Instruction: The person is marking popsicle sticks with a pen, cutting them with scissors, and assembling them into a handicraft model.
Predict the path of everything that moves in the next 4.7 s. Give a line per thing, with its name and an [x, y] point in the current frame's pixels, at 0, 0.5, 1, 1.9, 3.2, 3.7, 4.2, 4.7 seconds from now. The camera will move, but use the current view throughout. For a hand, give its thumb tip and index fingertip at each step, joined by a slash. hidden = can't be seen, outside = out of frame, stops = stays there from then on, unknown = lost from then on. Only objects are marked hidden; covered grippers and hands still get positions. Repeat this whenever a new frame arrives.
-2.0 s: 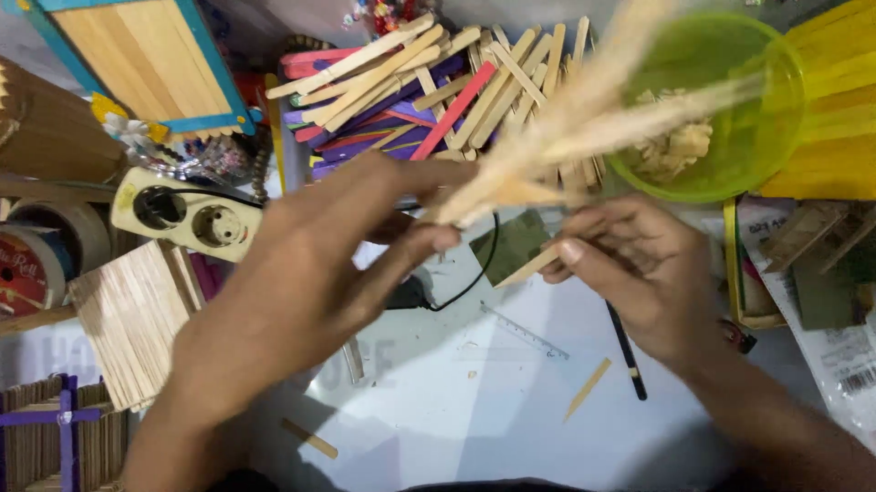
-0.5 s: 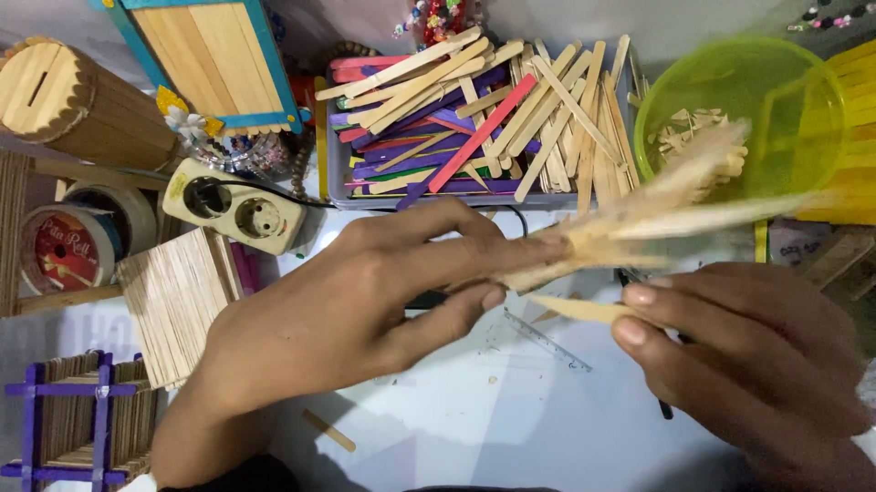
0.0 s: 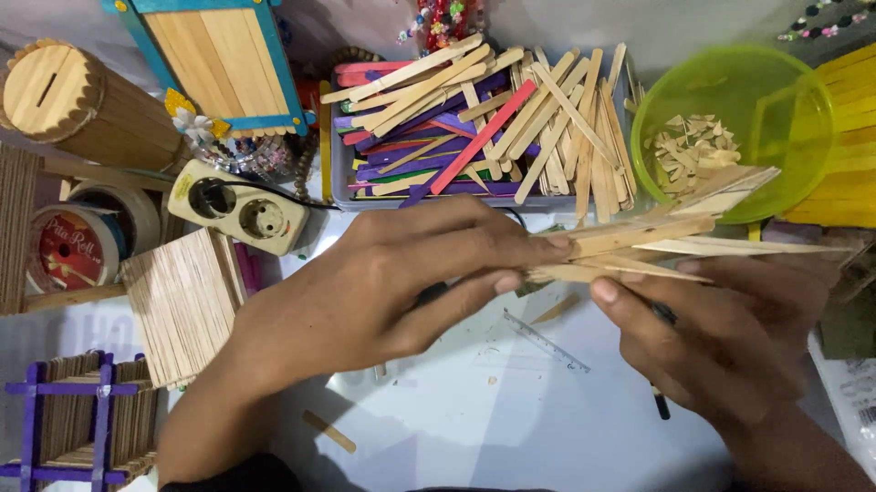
popsicle stick airplane model: [637, 235] [667, 231] [686, 230] [676, 251] [644, 244] [656, 248] [642, 252] [665, 253]
pointed popsicle stick: [643, 268] [654, 275] [666, 294] [669, 296] [631, 266] [628, 281] [639, 291] [642, 297]
left hand: [511, 284]/[565, 247] [522, 297]/[565, 253] [530, 317]/[570, 276] [560, 320]/[570, 270] [538, 295]/[568, 247] [537, 300]/[571, 252] [556, 319]/[569, 255] [558, 319]/[589, 254]
right hand: [621, 293]/[601, 290] [636, 305]/[605, 285] [624, 293]/[612, 293] [617, 309]/[607, 300] [641, 279]/[661, 269] [640, 273]/[662, 275] [648, 297]/[653, 278] [646, 287]/[660, 286]

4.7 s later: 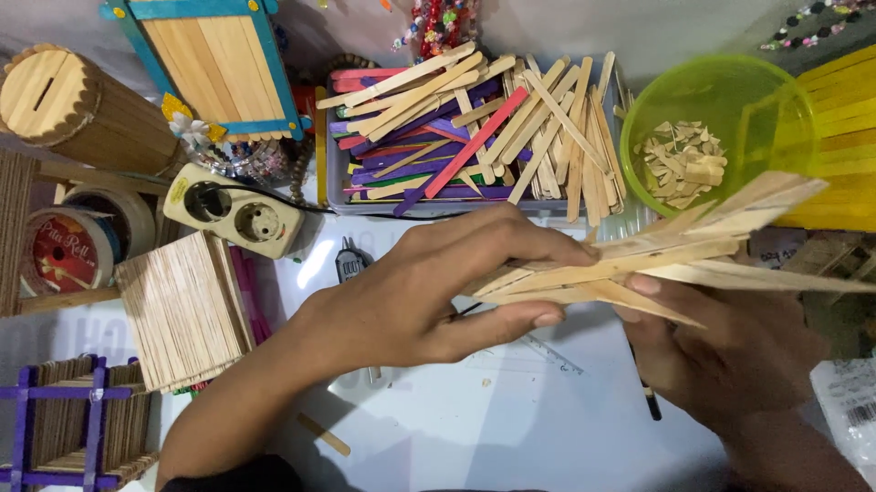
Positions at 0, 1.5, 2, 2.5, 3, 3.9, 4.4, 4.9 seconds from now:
popsicle stick airplane model: [650, 253] [634, 255] [654, 247] [661, 248] [619, 237] [580, 211] [619, 241] [629, 262]
pointed popsicle stick: [632, 298] [594, 283] [594, 289] [602, 307] [579, 264] [530, 255] [539, 315] [545, 334]
black pencil: [647, 394] [647, 394] [647, 394] [647, 394] [647, 394] [647, 394] [648, 324] [622, 344]
left hand: [549, 318]/[578, 254] [536, 298]/[574, 243] [542, 296]/[577, 243] [550, 297]/[583, 254] [553, 279]/[563, 242] [503, 265]/[508, 213] [499, 295]/[524, 253] [503, 301]/[529, 265]
right hand: [636, 288]/[649, 286] [629, 288]/[622, 284] [629, 270]/[756, 247] [629, 274]/[731, 238] [601, 266]/[647, 232] [638, 328]/[655, 290] [636, 327]/[618, 305] [651, 385]/[612, 353]

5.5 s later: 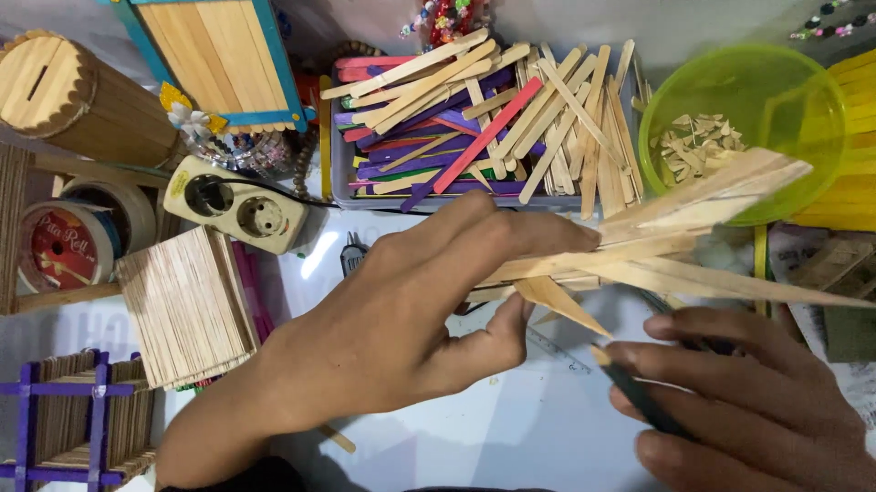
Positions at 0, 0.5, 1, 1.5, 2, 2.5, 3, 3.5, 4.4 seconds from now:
popsicle stick airplane model: [630, 249] [641, 252] [637, 255] [634, 259] [632, 258] [629, 258] [632, 256] [612, 251] [605, 248]
pointed popsicle stick: [558, 303] [567, 325] [567, 324] [565, 329] [564, 326] [563, 327] [564, 324] [558, 283] [635, 372]
black pencil: [643, 400] [615, 373] [612, 369] [611, 372] [607, 367] [607, 370] [608, 370] [679, 415] [750, 449]
left hand: [530, 303]/[582, 242] [528, 308]/[589, 262] [530, 311]/[589, 259] [527, 312]/[586, 262] [524, 309]/[586, 259] [522, 313]/[584, 259] [519, 308]/[583, 255] [526, 291]/[572, 243] [487, 272]/[577, 242]
right hand: [642, 460]/[629, 432] [632, 455]/[605, 396] [624, 449]/[592, 396] [625, 440]/[595, 399] [614, 428]/[587, 394] [615, 431]/[588, 393] [619, 428]/[591, 403] [637, 434]/[606, 398] [667, 420]/[673, 417]

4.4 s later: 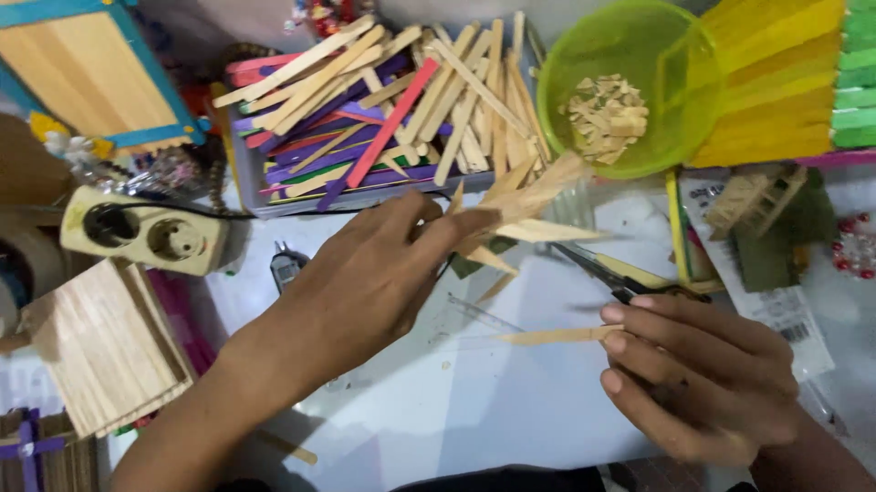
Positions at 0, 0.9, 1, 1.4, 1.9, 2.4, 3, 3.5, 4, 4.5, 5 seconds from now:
popsicle stick airplane model: [509, 219] [466, 276] stops
pointed popsicle stick: [561, 335] [532, 325] [543, 317] [484, 282] [482, 284] [496, 253] [434, 210] [471, 206] [464, 209] stops
black pencil: [654, 390] [617, 365] [600, 365] [557, 305] stops
black-handled scissors: [616, 280] [616, 280] [616, 280] [616, 280] [616, 281] [690, 317] [457, 265] [503, 267] [516, 263] [507, 248] [516, 257]
left hand: [409, 261]/[488, 217] [527, 340]/[543, 304] [527, 326]/[538, 312] [493, 287]/[496, 287] [478, 289]/[497, 282] [477, 261]/[494, 251] [433, 211]/[445, 219] [468, 209]/[477, 215] stops
right hand: [595, 376]/[597, 372] [575, 353]/[568, 365] [564, 343]/[557, 358] [646, 319]/[579, 303] [655, 333]/[636, 289] [696, 397]/[698, 299] [511, 369]/[482, 232] [544, 378]/[520, 226] [543, 377]/[526, 263] stops

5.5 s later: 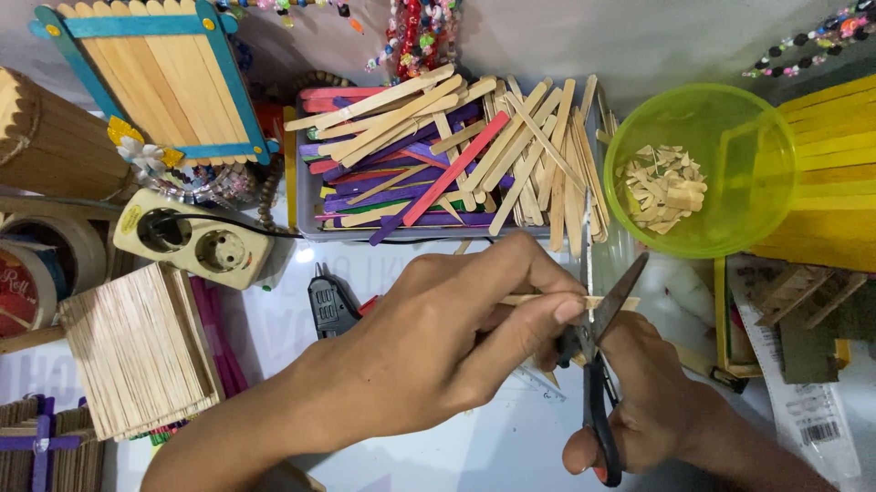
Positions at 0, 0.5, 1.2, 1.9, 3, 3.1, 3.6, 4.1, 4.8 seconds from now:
pointed popsicle stick: [558, 301] [560, 307] [560, 304] [563, 305] [561, 305] [561, 305] [543, 302] [529, 306] [555, 374]
black-handled scissors: [593, 348] [598, 356] [591, 352] [592, 351] [590, 347] [590, 346] [671, 300] [707, 335] [667, 309]
left hand: [561, 311]/[565, 305] [566, 316]/[568, 310] [565, 317]/[564, 314] [569, 318]/[570, 315] [567, 317]/[569, 315] [569, 317]/[570, 315] [564, 312]/[565, 306] [543, 316]/[559, 296] [486, 367]/[512, 364]
right hand: [577, 460]/[557, 316] [582, 468]/[554, 322] [576, 466]/[561, 316] [571, 468]/[558, 343] [564, 465]/[557, 339] [561, 463]/[558, 335] [593, 395]/[602, 334] [670, 413]/[694, 294] [699, 382]/[676, 345]

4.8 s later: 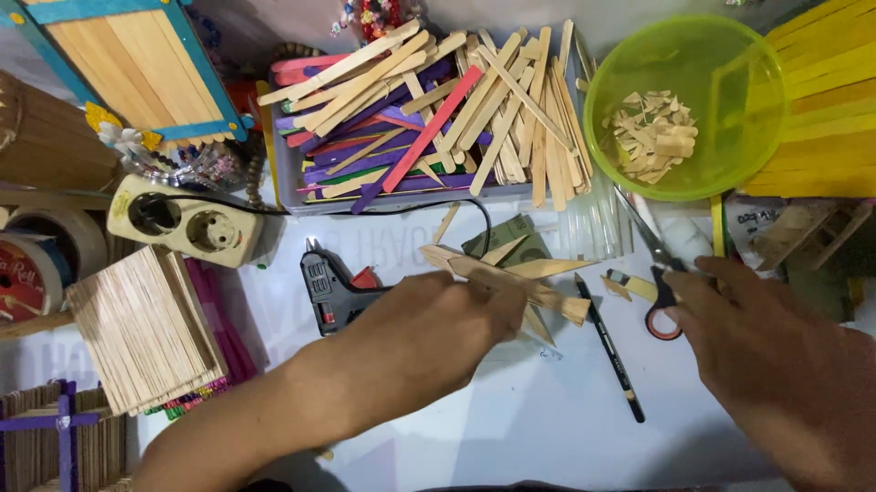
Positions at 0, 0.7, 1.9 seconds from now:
popsicle stick airplane model: [509, 282] [509, 282] [469, 344]
pointed popsicle stick: [532, 319] [558, 359] [498, 380]
left hand: [474, 324]/[500, 320] [501, 368]/[514, 319] [426, 367]/[424, 315]
right hand: [698, 331]/[674, 296] [580, 369]/[574, 379] [498, 351]/[498, 325]

